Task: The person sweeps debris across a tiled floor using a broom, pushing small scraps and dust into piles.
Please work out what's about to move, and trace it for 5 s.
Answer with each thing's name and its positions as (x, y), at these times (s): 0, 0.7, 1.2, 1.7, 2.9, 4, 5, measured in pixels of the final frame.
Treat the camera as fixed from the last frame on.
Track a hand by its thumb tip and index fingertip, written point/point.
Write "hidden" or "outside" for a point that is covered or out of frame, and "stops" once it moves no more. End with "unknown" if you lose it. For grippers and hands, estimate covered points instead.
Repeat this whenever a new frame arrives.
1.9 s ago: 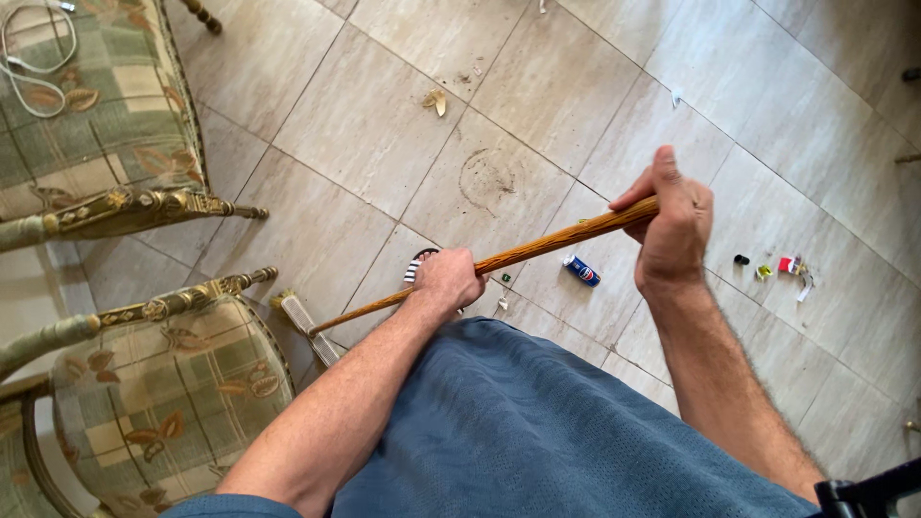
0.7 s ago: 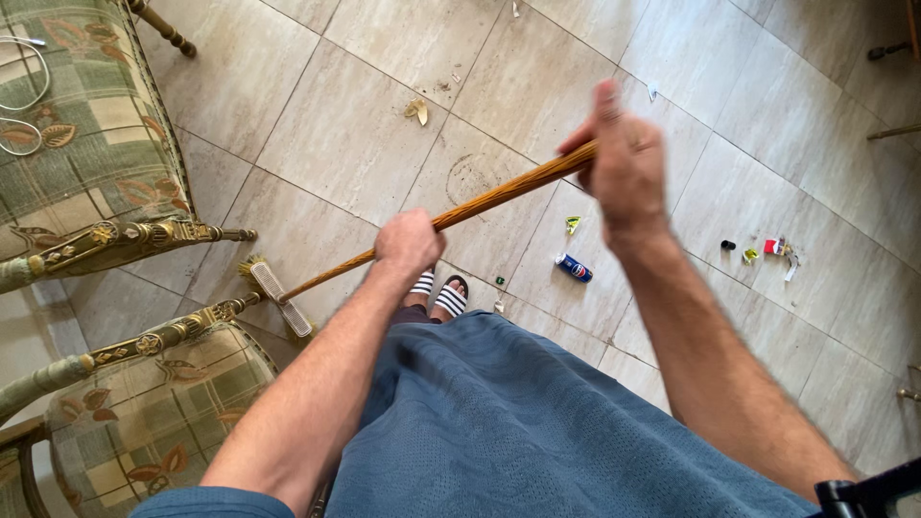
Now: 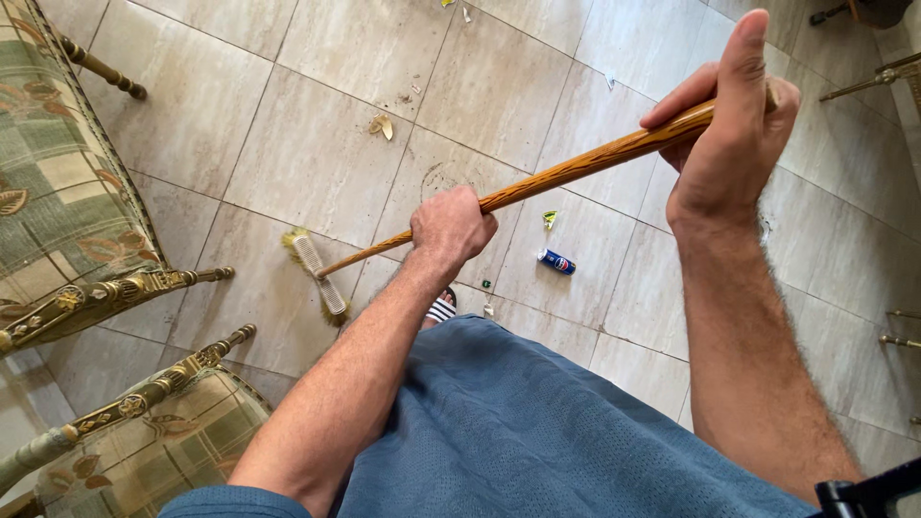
wooden-handled broom with yellow bristles: (497, 200) (476, 201) (426, 186) (450, 185) (566, 156) (535, 260) (365, 383)
left hand: (483, 219)/(467, 218) (457, 220)/(445, 217) (405, 207)/(392, 208) (433, 204)/(420, 202) (542, 175)/(529, 175) (507, 255)/(494, 256) (367, 384)/(352, 377)
right hand: (754, 61)/(656, 131) (674, 100)/(606, 163) (599, 68)/(543, 137) (605, 66)/(564, 142) (856, 20)/(762, 102) (741, 135)/(682, 205) (431, 312)/(427, 334)

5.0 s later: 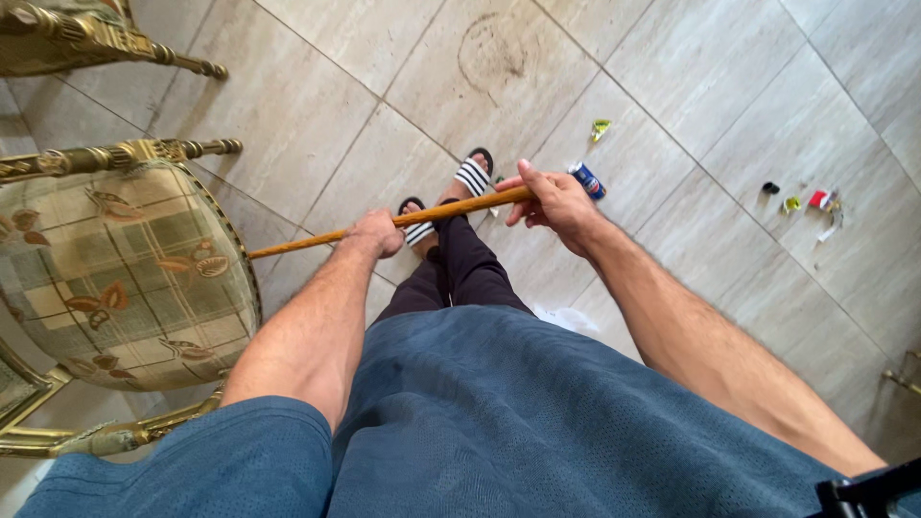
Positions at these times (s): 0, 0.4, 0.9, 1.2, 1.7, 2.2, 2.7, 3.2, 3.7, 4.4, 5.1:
wooden-handled broom with yellow bristles: (406, 219) (390, 219) (433, 198) (585, 173) (531, 217) (608, 215) (573, 201) (687, 168) (611, 194) (560, 179) (564, 182)
left hand: (401, 233)/(388, 223) (377, 241)/(364, 224) (471, 203)/(438, 175) (635, 176)/(610, 158) (567, 220)/(542, 209) (640, 223)/(614, 202) (602, 204)/(576, 189) (690, 172)/(653, 151) (613, 197)/(579, 178) (562, 185)/(539, 170) (561, 192)/(536, 176)
right hand: (520, 161)/(498, 192) (473, 167)/(457, 194) (608, 135)/(569, 174) outside/(891, 160) (791, 151)/(729, 193) outside/(876, 213) (920, 108)/(833, 171) outside outside/(878, 131) (814, 12)/(753, 104) (822, 13)/(746, 112)

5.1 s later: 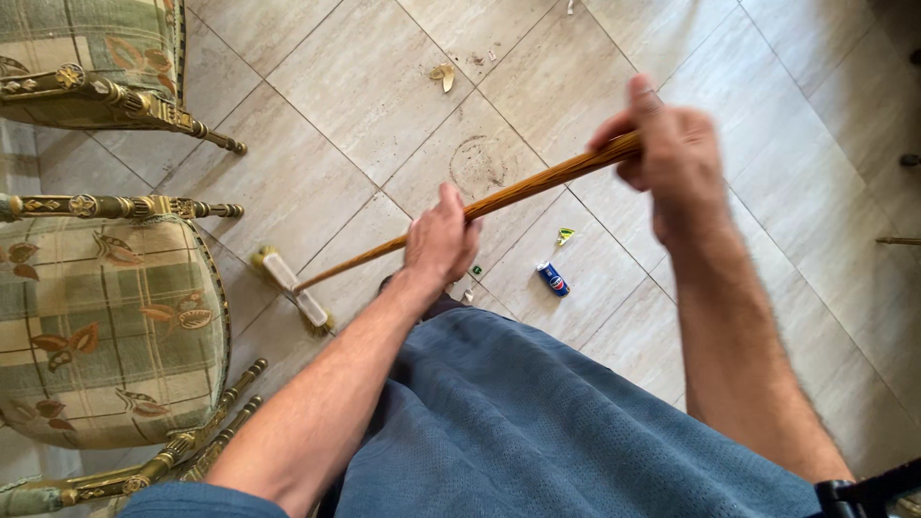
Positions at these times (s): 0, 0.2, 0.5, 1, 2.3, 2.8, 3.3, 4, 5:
wooden-handled broom with yellow bristles: (478, 209) (452, 226) (546, 170) (732, 102) (677, 122) (763, 148) (777, 158) (660, 140) (616, 140)
left hand: (479, 219)/(458, 205) (453, 237)/(434, 218) (525, 190)/(510, 158) (677, 133)/(680, 88) (613, 148)/(614, 128) (707, 165)/(691, 147) (721, 177)/(706, 164) (614, 166)/(606, 147) (562, 160)/(555, 137)
right hand: (644, 82)/(606, 152) (582, 110)/(558, 168) (771, 11)/(730, 87) outside outside outside outside outside/(861, 128) (814, 99)/(767, 130)

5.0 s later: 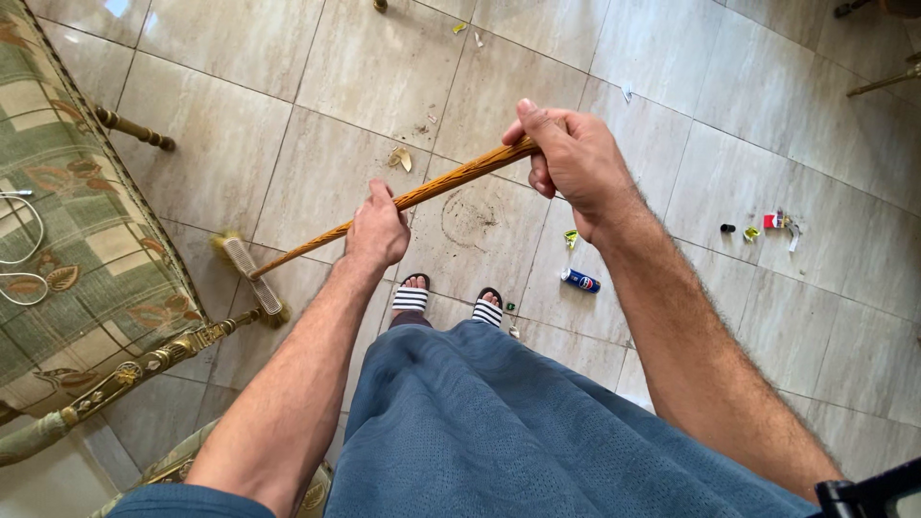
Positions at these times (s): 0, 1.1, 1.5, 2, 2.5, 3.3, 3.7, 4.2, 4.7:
wooden-handled broom with yellow bristles: (410, 199) (456, 178) (508, 130) (570, 101) (599, 99) (572, 89) (526, 67) (498, 49) (578, 75)
left hand: (401, 212)/(383, 195) (441, 199)/(437, 181) (483, 154)/(489, 140) (531, 136)/(534, 124) (554, 133)/(555, 122) (519, 119)/(520, 119) (475, 96)/(472, 101) (455, 79)/(449, 69) (516, 110)/(512, 97)
right hand: (525, 103)/(511, 146) (620, 58)/(588, 121) (717, 4)/(677, 75) (827, 4)/(769, 54) (795, 43)/(717, 88) (724, 68)/(665, 89) (665, 42)/(612, 58) (630, 27)/(579, 47) (767, 27)/(717, 70)

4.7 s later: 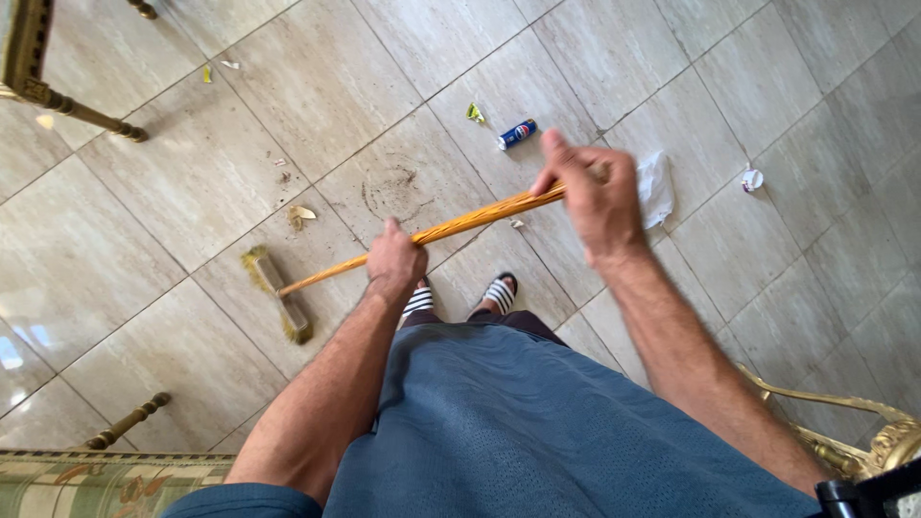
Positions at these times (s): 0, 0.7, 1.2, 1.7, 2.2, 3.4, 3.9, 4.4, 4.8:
wooden-handled broom with yellow bristles: (429, 235) (519, 185) (452, 214) (527, 182) (425, 217) (535, 164) (331, 269) (340, 267) (500, 190)
beige peel scrap: (301, 216) (351, 159) (337, 158) (337, 158) (337, 158) (357, 154) (355, 138) stops
left hand: (410, 247)/(397, 232) (494, 198)/(471, 189) (426, 231)/(409, 220) (492, 202)/(479, 202) (403, 232)/(399, 232) (489, 180)/(474, 185) (318, 279)/(301, 280) (338, 272)/(317, 280) (472, 206)/(455, 209)
right hand: (553, 138)/(543, 192) (844, 16)/(792, 103) (608, 98)/(584, 161) (840, 15)/(755, 111) (590, 68)/(575, 145) (828, 30)/(750, 127) (422, 200)/(424, 228) (420, 199)/(422, 220) (717, 66)/(674, 140)

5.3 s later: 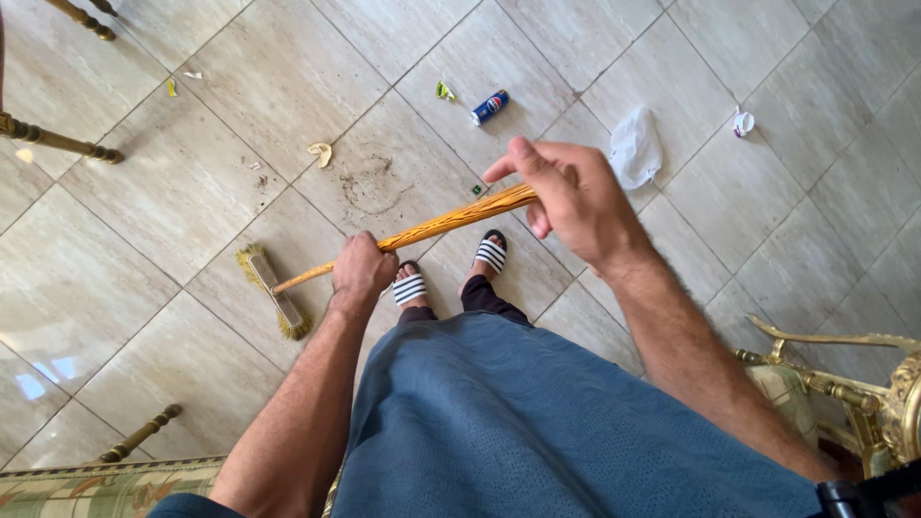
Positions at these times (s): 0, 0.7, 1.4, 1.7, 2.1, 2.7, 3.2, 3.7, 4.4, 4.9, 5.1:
wooden-handled broom with yellow bristles: (401, 239) (523, 184) (422, 242) (481, 207) (447, 214) (431, 221) (628, 176) (607, 186) (483, 218) (577, 186) (615, 180)
left hand: (392, 253)/(374, 249) (486, 200)/(471, 200) (412, 255)/(396, 253) (466, 222)/(448, 221) (429, 230)/(412, 226) (413, 236)/(400, 234) (577, 185)/(562, 182) (570, 195)/(547, 191) (463, 235)/(443, 238) (541, 200)/(523, 202) (573, 197)/(550, 197)
right hand: (522, 149)/(495, 191) (821, 65)/(738, 150) (551, 155)/(518, 205) (697, 107)/(633, 167) (645, 126)/(590, 183) (558, 145)/(536, 189) outside/(886, 163) outside/(826, 168) (653, 99)/(619, 157) (870, 65)/(788, 150) outside/(877, 156)

